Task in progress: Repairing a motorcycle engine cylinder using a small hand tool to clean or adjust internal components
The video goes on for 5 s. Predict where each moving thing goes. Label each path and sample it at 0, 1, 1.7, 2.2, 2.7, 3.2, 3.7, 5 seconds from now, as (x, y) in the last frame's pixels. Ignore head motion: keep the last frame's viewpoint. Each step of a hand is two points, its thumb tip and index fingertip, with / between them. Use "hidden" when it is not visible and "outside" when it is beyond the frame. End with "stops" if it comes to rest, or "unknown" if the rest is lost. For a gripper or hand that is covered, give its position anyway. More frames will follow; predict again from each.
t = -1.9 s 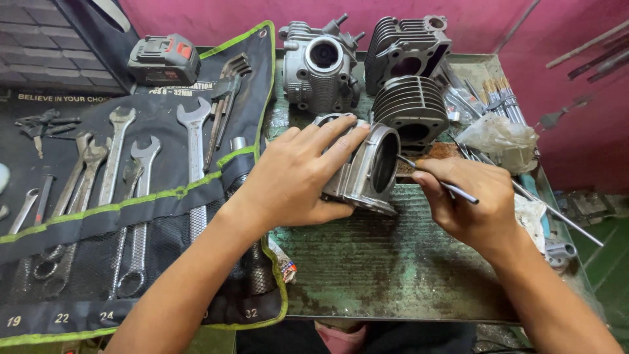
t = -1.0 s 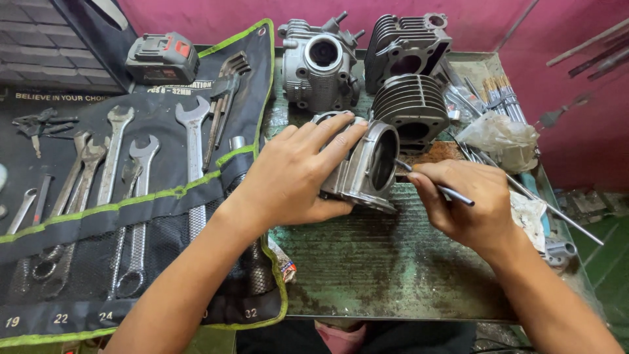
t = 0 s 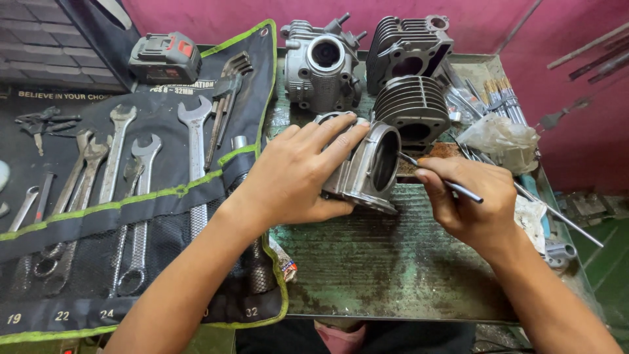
thin gray-handled brush: (441, 180) (437, 184) (440, 179) (437, 186) (437, 186) (443, 176) (443, 174) (433, 195)
right hand: (423, 174)/(421, 168) (425, 180)/(416, 168) (430, 179)/(421, 163) (424, 186)/(412, 181) (424, 184)/(411, 183) (431, 173)/(421, 166) (431, 172)/(421, 162) (413, 190)/(410, 192)

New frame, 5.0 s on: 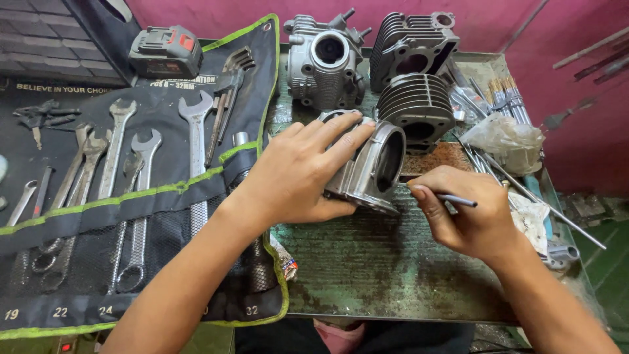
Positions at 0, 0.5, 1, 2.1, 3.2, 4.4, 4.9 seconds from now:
thin gray-handled brush: (437, 195) (433, 190) (436, 184) (445, 180) (437, 192) (449, 187) (446, 189)
right hand: (417, 190)/(414, 192) (410, 186)/(414, 181) (414, 181)/(417, 170) (428, 176)/(421, 184) (414, 189)/(419, 179) (428, 183)/(427, 175) (421, 187)/(420, 185)

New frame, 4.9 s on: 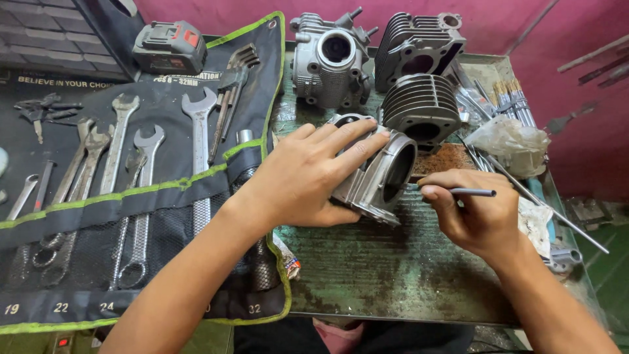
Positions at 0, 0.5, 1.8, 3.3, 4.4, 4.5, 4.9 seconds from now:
silver engine cylinder block: (371, 170) (371, 170) (371, 169) (372, 171) (367, 178) (366, 178) (349, 171)
thin gray-handled brush: (452, 191) (446, 202) (450, 194) (452, 181) (460, 201) (466, 204) (491, 209)
left hand: (354, 220)/(384, 134) (355, 220)/(386, 134) (355, 217)/(385, 134) (353, 221)/(385, 135) (344, 223)/(383, 140) (342, 225)/(383, 139) (339, 213)/(372, 138)
right hand: (427, 188)/(426, 186) (426, 196)/(421, 196) (430, 189)/(428, 179) (430, 176)/(419, 186) (445, 195)/(430, 192) (455, 197)/(436, 190) (493, 215)/(480, 190)

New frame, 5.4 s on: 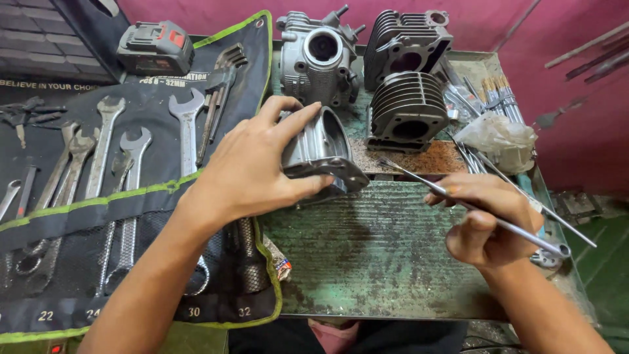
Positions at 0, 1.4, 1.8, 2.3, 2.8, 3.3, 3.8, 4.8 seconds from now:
thin gray-handled brush: (472, 207) (384, 216) (374, 209) (376, 201) (366, 199) (364, 198) (364, 203) (368, 213)
left hand: (328, 183)/(319, 104) (336, 153)/(294, 103) (336, 153)/(294, 104) (341, 157)/(298, 105) stops
right hand: (480, 219)/(459, 191) (378, 222)/(373, 207) (366, 213)/(362, 195) (367, 208)/(365, 191) (359, 216)/(358, 189) (354, 214)/(354, 194) (357, 218)/(355, 200) (359, 223)/(358, 206)

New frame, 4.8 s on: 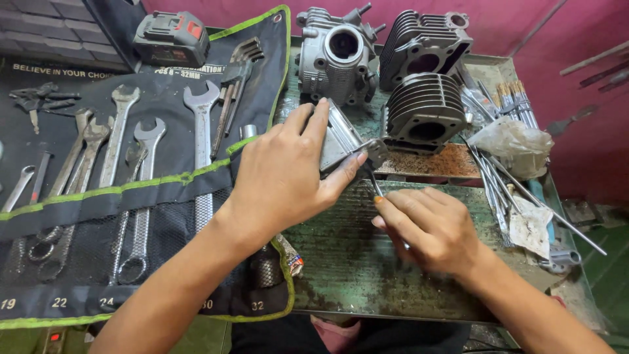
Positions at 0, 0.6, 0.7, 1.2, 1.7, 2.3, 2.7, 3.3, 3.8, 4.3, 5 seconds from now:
thin gray-handled brush: (388, 211) (384, 193) (386, 198) (389, 207) (389, 199) (383, 193) (384, 195) (393, 208) stops
left hand: (363, 157)/(327, 101) (358, 156)/(330, 102) (356, 151)/(338, 97) (358, 150)/(344, 105) (357, 152)/(343, 108) stops
right hand: (379, 221)/(379, 204) (381, 204)/(378, 189) (379, 213)/(379, 200) (383, 218)/(381, 204) (386, 211)/(381, 195) (376, 209)/(376, 192) (378, 211)/(377, 192) (384, 220)/(385, 206) (388, 217)/(389, 199) (387, 216)/(384, 199) (392, 219)/(389, 203)

